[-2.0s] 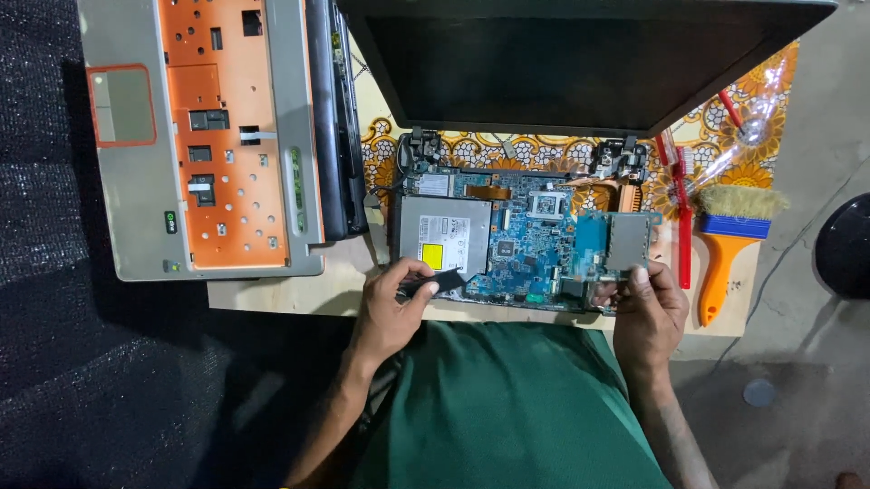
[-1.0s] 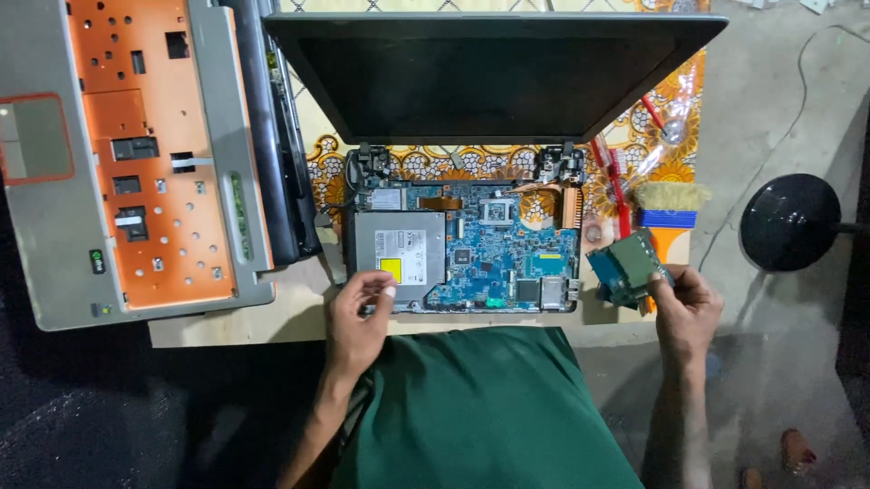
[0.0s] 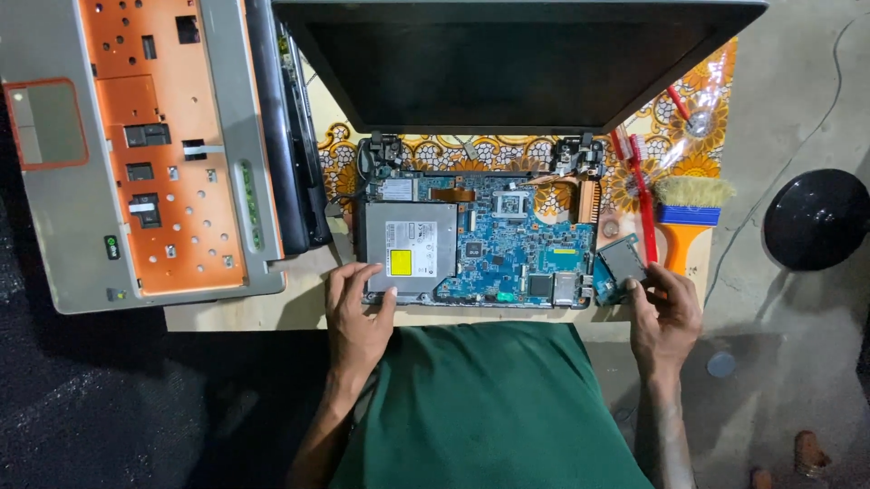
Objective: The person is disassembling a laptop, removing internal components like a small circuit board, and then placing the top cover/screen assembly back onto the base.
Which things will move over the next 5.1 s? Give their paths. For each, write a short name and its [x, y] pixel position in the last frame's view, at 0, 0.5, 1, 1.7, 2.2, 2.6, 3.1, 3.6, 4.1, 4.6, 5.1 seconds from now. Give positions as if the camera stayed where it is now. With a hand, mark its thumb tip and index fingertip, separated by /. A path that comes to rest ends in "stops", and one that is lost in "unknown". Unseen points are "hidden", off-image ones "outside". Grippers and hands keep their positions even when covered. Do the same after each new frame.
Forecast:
small blue circuit board with metal card slot: [620, 266] [606, 265] [597, 262] [607, 262] stops
left hand: [391, 291]/[380, 270] [397, 293]/[384, 271] [374, 292]/[370, 272] [375, 284]/[370, 270] [362, 286]/[371, 273] [381, 281]/[375, 270] [420, 295]/[375, 240] [429, 296]/[395, 229] [428, 298]/[396, 234] [427, 296]/[399, 244] [449, 303]/[439, 284]
right hand: [632, 282]/[653, 264] [624, 277]/[640, 263] [609, 273]/[613, 263] [592, 272]/[592, 263] [584, 272]/[584, 263] [582, 271]/[582, 262] [580, 272]/[581, 262] [579, 271]/[579, 260] [581, 271]/[581, 256] [582, 267]/[584, 255] [545, 236]/[550, 223]

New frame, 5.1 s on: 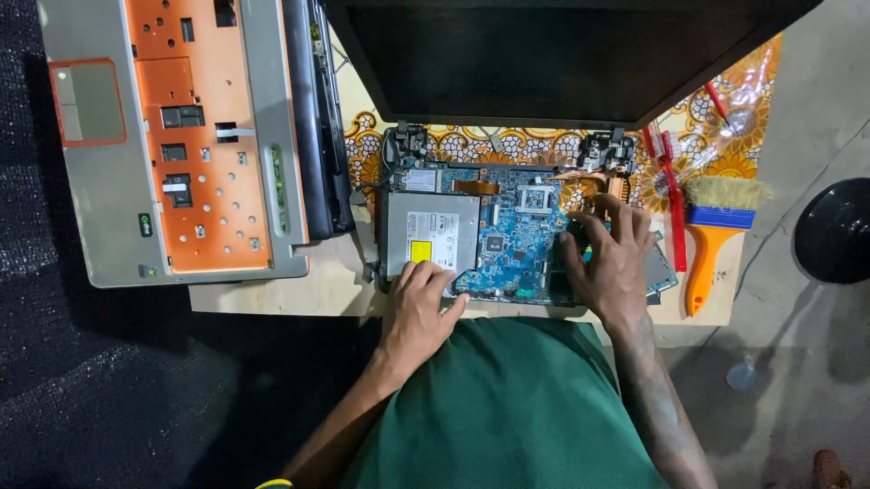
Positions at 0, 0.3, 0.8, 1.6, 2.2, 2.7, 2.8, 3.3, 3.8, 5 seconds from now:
gray and orange laptop palmrest cover: [182, 132] [182, 132] [182, 132] [182, 132] [190, 132] [186, 133] [183, 132] [154, 114] [159, 111] [166, 117]
left hand: [466, 297]/[456, 277] [464, 298]/[458, 281] [464, 300]/[456, 281] [467, 303]/[459, 277] [276, 256]/[336, 231] [278, 264]/[312, 244] [275, 261]/[309, 243] [247, 244]/[283, 223] [261, 243]/[311, 220] [220, 246]/[221, 253]
right hand: [566, 233]/[572, 220] [564, 233]/[569, 224] [565, 235]/[569, 224] [600, 217]/[611, 202] stops

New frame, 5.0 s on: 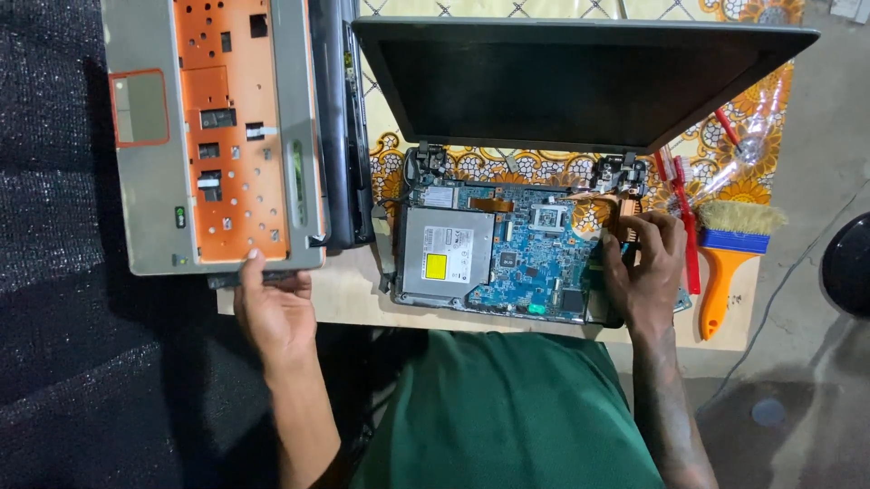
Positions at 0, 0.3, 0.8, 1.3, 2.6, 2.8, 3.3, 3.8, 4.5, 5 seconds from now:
gray and orange laptop palmrest cover: [216, 132] [198, 124] [165, 28] outside outside outside outside outside stops
left hand: [254, 249]/[254, 256] [220, 246]/[223, 249] [176, 194]/[177, 179] outside outside outside outside outside [571, 277]/[584, 257] [600, 257]/[590, 244]
right hand: [613, 234]/[622, 223] [612, 232]/[622, 223] [611, 236]/[621, 224] [608, 238]/[625, 218] [602, 239]/[623, 218] [600, 239]/[622, 218] [602, 240]/[621, 219] [608, 241]/[629, 219] [623, 248]/[629, 236] [639, 261]/[663, 229]

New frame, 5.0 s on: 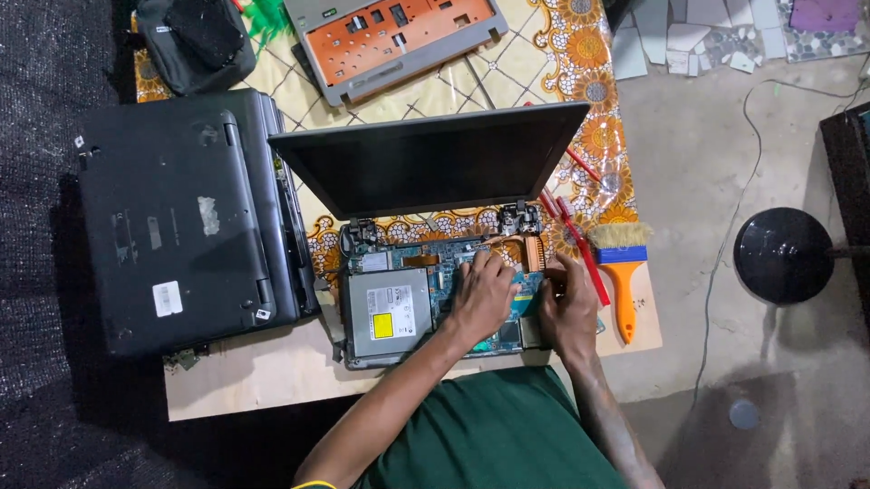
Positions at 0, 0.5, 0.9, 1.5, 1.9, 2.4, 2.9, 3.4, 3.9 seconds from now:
left hand: [519, 287]/[510, 277] [520, 287]/[510, 278] [516, 325]/[514, 272] [510, 344]/[514, 269] [511, 344]/[517, 271] [511, 347]/[519, 265] [509, 345]/[518, 264] [502, 347]/[518, 267] [456, 334]/[462, 291]
right hand: [547, 283]/[557, 252] [550, 286]/[558, 256] [568, 311]/[574, 297] [550, 333]/[552, 325] [546, 335]/[552, 326] [551, 338]/[553, 327] [556, 342]/[553, 329] [556, 340]/[552, 347] [537, 342]/[541, 321]

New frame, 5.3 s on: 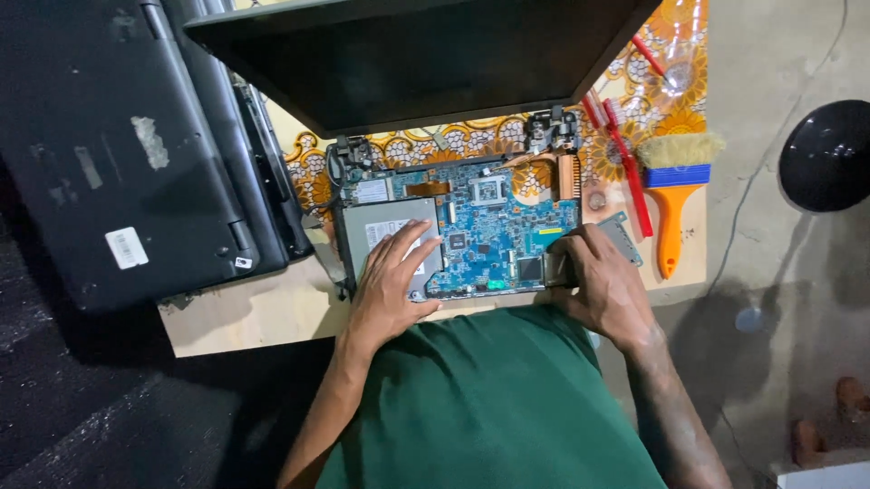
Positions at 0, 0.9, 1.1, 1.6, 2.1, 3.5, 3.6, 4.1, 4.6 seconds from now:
left hand: [440, 303]/[442, 240] [431, 307]/[426, 284] [433, 304]/[429, 283] [431, 305]/[426, 283] [429, 304]/[425, 286] [429, 303]/[424, 286] [428, 304]/[424, 286] [425, 306]/[422, 289] [419, 307]/[421, 292]

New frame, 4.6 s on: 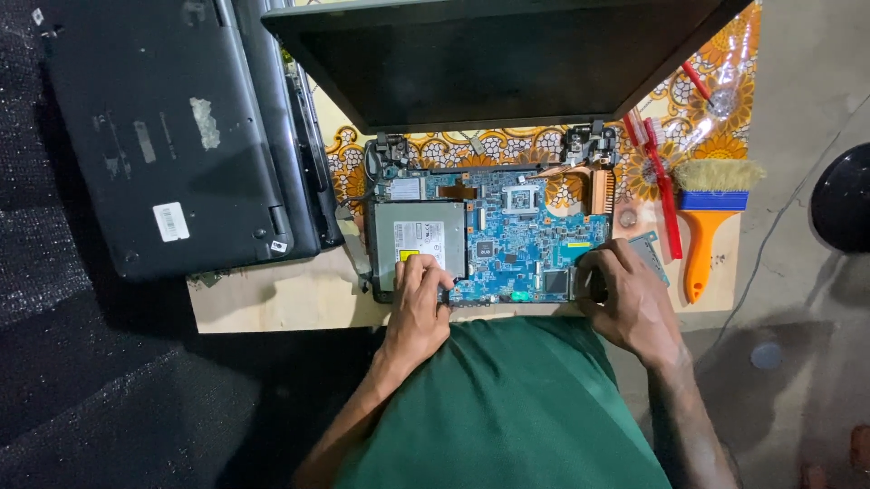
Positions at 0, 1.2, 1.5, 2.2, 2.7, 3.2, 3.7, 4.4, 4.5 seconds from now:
small blue circuit board with metal card slot: [646, 257] [646, 257] [646, 257] [646, 257] [646, 257] [641, 262] [646, 263] [629, 286] [614, 293]
left hand: [441, 307]/[446, 292] [465, 303]/[445, 287] [461, 299]/[444, 283] [461, 300]/[448, 280] [462, 298]/[457, 274] [466, 300]/[458, 273] [465, 301]/[458, 272] [510, 297]/[506, 252] [539, 313]/[539, 249]
right hand: [580, 300]/[582, 274] [578, 301]/[593, 265] [574, 307]/[607, 264] [574, 303]/[607, 261] [575, 305]/[607, 261] [628, 286]/[657, 263] [637, 280]/[670, 256] [646, 299]/[622, 276] [630, 305]/[592, 282]

